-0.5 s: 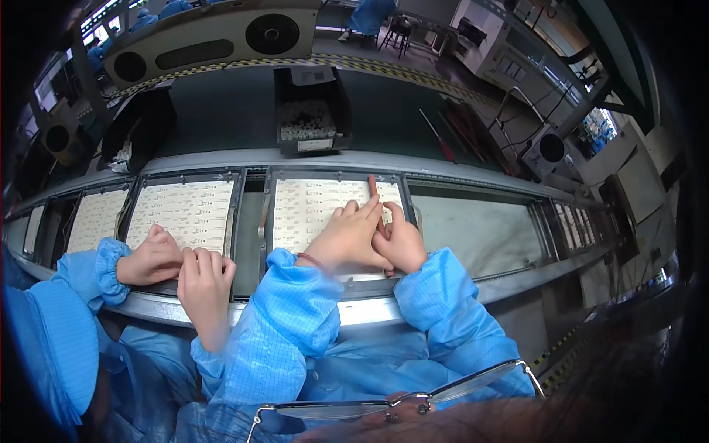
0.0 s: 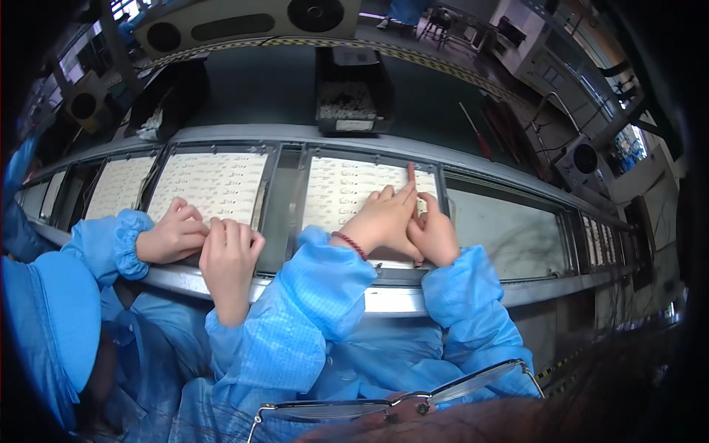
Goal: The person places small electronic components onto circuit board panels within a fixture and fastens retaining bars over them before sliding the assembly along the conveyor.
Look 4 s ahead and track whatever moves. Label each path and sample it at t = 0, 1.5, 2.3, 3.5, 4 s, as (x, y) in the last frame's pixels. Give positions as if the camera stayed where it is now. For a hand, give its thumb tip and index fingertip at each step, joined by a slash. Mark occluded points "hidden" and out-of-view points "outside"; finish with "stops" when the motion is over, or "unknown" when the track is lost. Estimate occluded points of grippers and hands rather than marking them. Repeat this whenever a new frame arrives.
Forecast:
black fixture with white circuit board panel: (368, 215) (368, 215) (378, 219) (441, 223) (441, 223)
red retaining bar: (413, 196) (404, 226) (470, 211) stops
red retaining bar: hidden hidden hidden (413, 193) (434, 210)
metal clamp arm: hidden (424, 214) (482, 211) stops
metal clamp arm: (299, 194) (299, 194) (299, 194) hidden (388, 212)
left hand: (411, 261)/(408, 193) (411, 227)/(388, 174) (321, 253)/(288, 211) (404, 171)/(403, 184) (396, 176)/(387, 182)
right hand: (408, 220)/(420, 196) (453, 213)/(453, 202) (502, 163)/(510, 159) (440, 239)/(453, 224) (440, 237)/(447, 204)

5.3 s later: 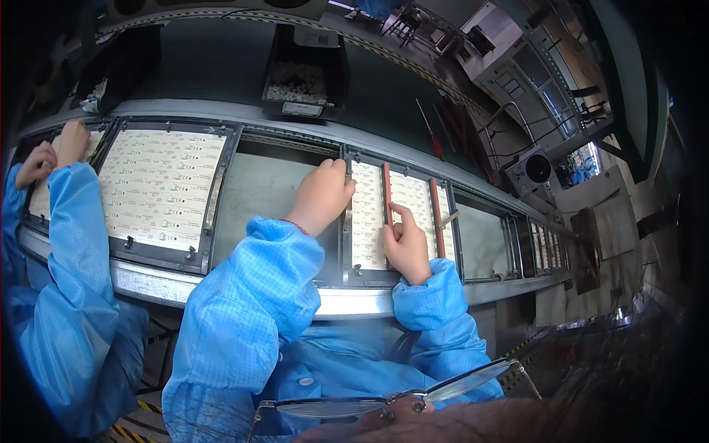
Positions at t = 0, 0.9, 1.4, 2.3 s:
black fixture with white circuit board panel: (401, 218) (401, 218) (439, 227) (511, 239)
red retaining bar: (388, 207) (377, 203) (428, 213) hidden
metal clamp arm: (348, 190) (377, 210) (416, 223) hidden
left hand: (351, 182)/(340, 176) (383, 203)/(361, 201) (385, 217)/(367, 234) (335, 370)/(357, 374)
right hand: (386, 229)/(392, 206) (373, 225)/(394, 198) (377, 254)/(399, 219) (510, 257)/(514, 252)

